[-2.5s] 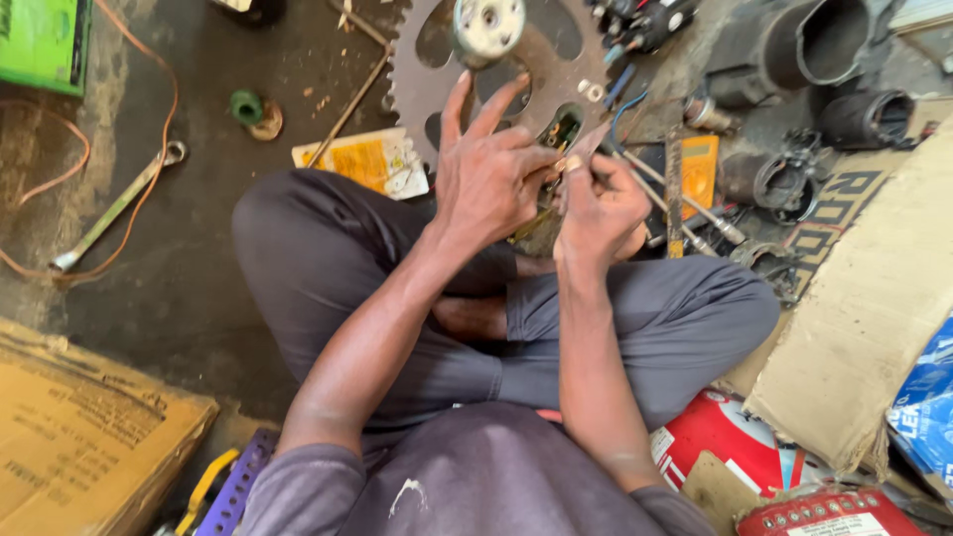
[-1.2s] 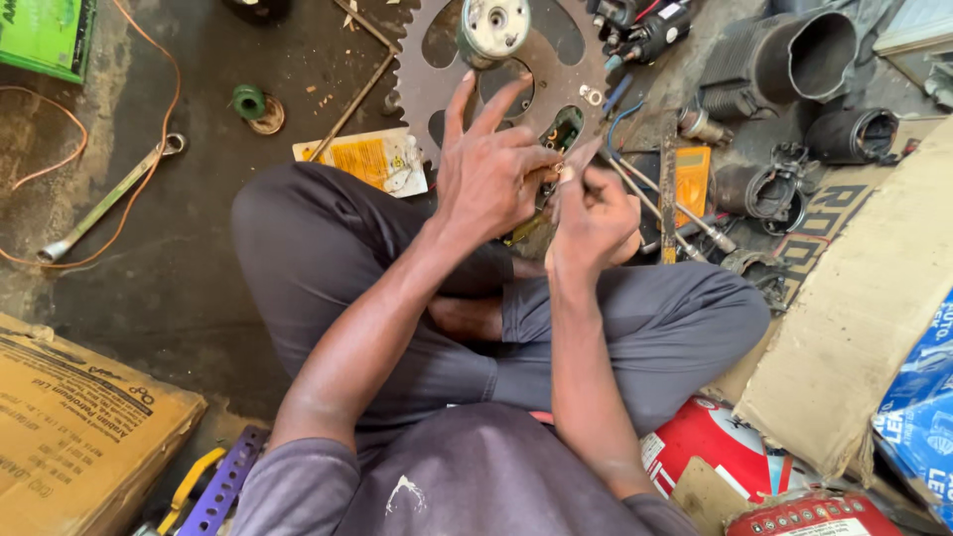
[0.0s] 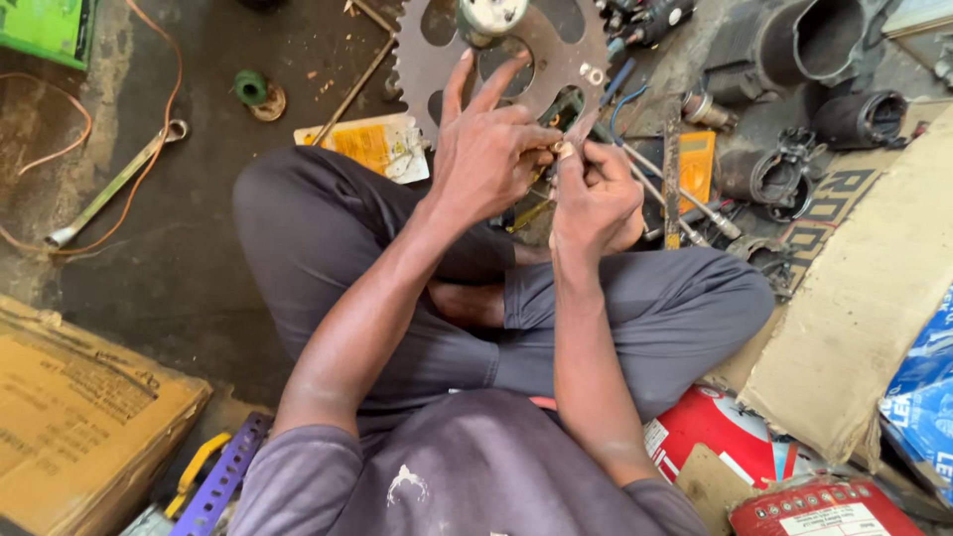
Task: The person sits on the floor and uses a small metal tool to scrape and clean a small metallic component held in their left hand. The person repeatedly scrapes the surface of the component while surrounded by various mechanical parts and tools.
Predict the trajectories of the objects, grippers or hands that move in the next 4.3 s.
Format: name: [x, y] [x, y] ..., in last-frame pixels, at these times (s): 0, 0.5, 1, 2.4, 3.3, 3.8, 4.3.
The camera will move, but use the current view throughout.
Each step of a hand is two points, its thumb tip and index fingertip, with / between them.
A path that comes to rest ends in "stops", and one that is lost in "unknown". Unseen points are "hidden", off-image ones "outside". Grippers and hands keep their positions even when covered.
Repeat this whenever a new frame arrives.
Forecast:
flat brown abrasive scraper: [575, 140] [568, 148] [575, 144] [574, 144] [575, 136] [577, 163] [573, 144]
left hand: [540, 154]/[560, 134] [537, 152]/[555, 135] [531, 152]/[556, 134] [538, 153]/[555, 131] [527, 149]/[555, 136] [519, 135]/[553, 129] [542, 147]/[560, 129]
right hand: [569, 146]/[576, 142] [560, 151]/[568, 151] [571, 144]/[571, 148] [574, 146]/[576, 149] [570, 148]/[572, 152] [583, 158]/[583, 166] [570, 147]/[575, 153]

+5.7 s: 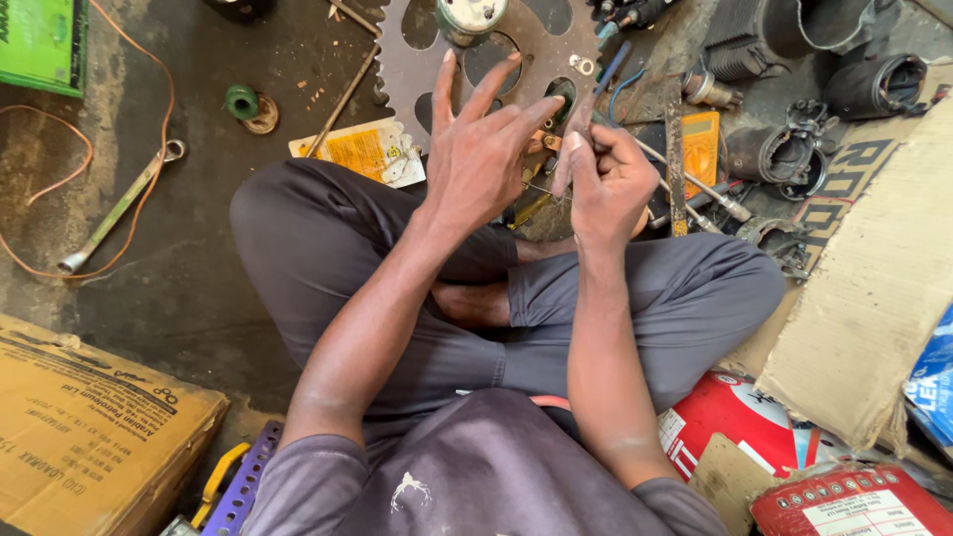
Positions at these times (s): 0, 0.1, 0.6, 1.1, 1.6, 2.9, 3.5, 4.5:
left hand: [525, 135]/[557, 95] [530, 132]/[557, 91] [530, 134]/[547, 114] [533, 136]/[551, 119] [540, 137]/[551, 122] [538, 138]/[553, 135] [530, 135]/[549, 129] [529, 167]/[543, 151]
right hand: [573, 139]/[576, 131] [563, 140]/[568, 134] [561, 149]/[557, 141] [562, 145]/[567, 137] [567, 139]/[572, 134] [562, 145]/[564, 145] [561, 163]/[563, 163] [568, 163]/[570, 154]

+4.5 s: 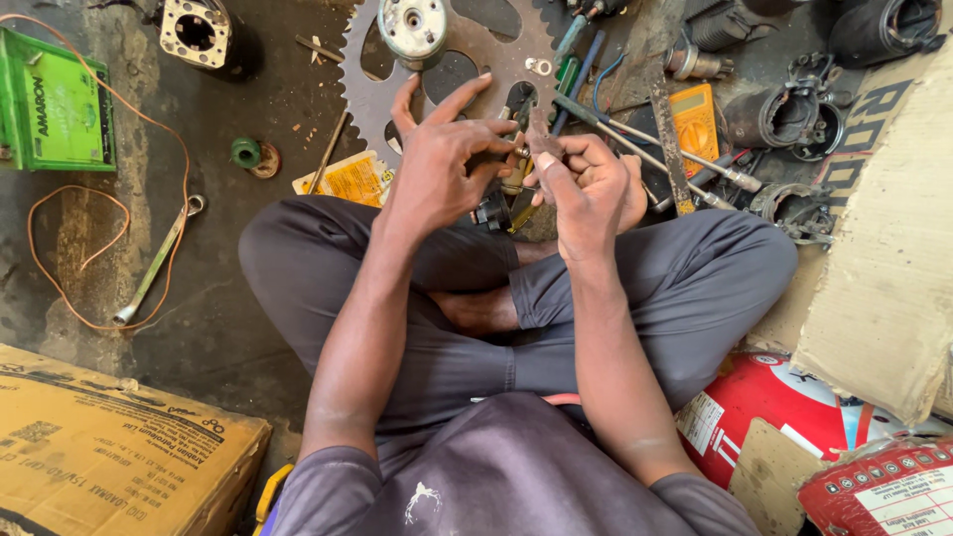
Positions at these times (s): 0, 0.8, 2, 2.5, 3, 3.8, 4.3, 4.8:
flat brown abrasive scraper: [542, 150] [551, 147] [528, 140] [525, 129] [522, 139] [526, 140] [524, 130] [580, 152]
left hand: [505, 168]/[514, 151] [524, 168]/[513, 123] [503, 153]/[508, 140] [500, 149]/[510, 142] [504, 150]/[509, 140] [508, 154]/[512, 139] [499, 153]/[511, 145] [501, 145]/[519, 111]
right hand: [544, 158]/[546, 149] [546, 153]/[559, 136] [532, 153]/[540, 145] [534, 148]/[535, 141] [526, 140]/[532, 128] [534, 153]/[538, 143] [530, 150]/[532, 140] [584, 159]/[587, 145]

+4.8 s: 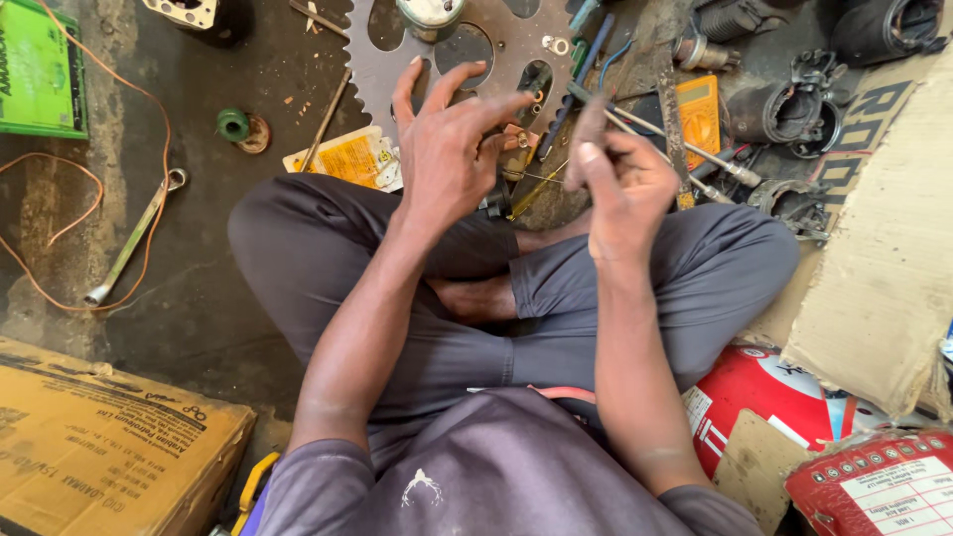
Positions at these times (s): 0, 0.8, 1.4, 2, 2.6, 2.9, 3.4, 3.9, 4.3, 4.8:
small copper contact with metal stud: [518, 138] [520, 128] [524, 134] [534, 128] [530, 111] [539, 156] [561, 163] [566, 175] [559, 183] [550, 169]
flat brown abrasive scraper: [587, 141] [538, 113] [547, 159] [546, 135] [616, 153] [591, 148] [597, 147] [608, 162] [620, 173] [572, 161]
left hand: [506, 131]/[528, 95] [507, 129]/[496, 84] [506, 134]/[509, 87] [513, 134]/[526, 119] [513, 126]/[515, 101] [520, 147]/[527, 155] [543, 166]/[542, 132] [559, 192]/[562, 154] [553, 200]/[557, 163] [529, 174]/[541, 147]
right hand: [590, 148]/[594, 134] [538, 131]/[545, 122] [550, 160]/[547, 153] [545, 139]/[548, 138] [615, 166]/[611, 144] [583, 150]/[603, 135] [587, 155]/[598, 148] [600, 173]/[615, 169] [617, 182]/[618, 182] [573, 165]/[569, 176]

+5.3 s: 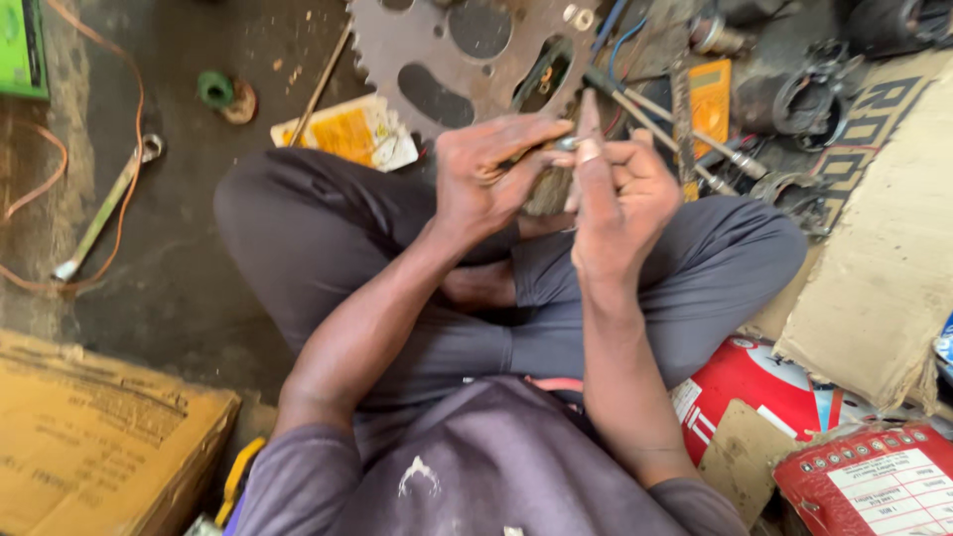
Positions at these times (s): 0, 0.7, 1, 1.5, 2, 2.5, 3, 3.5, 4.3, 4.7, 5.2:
small copper contact with metal stud: [569, 143] [549, 99] [545, 102] [532, 114] [533, 117] [534, 119] [533, 113] stops
flat brown abrasive scraper: [588, 140] [615, 139] [614, 134] [569, 124] [548, 117] [542, 116] [613, 109] [594, 147] [571, 143] [562, 141] [553, 144]
left hand: [547, 154]/[556, 124] [536, 106]/[543, 79] [531, 111]/[537, 100] [521, 129]/[520, 112] [520, 125]/[535, 103] [517, 120]/[528, 105] [522, 127]/[529, 94] [519, 122]/[539, 71] [512, 110]/[531, 36] [518, 121]/[529, 34] [522, 119]/[532, 30]
right hand: [589, 150]/[584, 167] [620, 142]/[611, 156] [618, 138]/[609, 150] [567, 127]/[563, 128] [547, 116]/[545, 100] [545, 107]/[549, 104] [612, 106]/[618, 98] [602, 147]/[606, 147] [586, 159]/[585, 109] [573, 118]/[568, 112] [557, 121]/[557, 116]

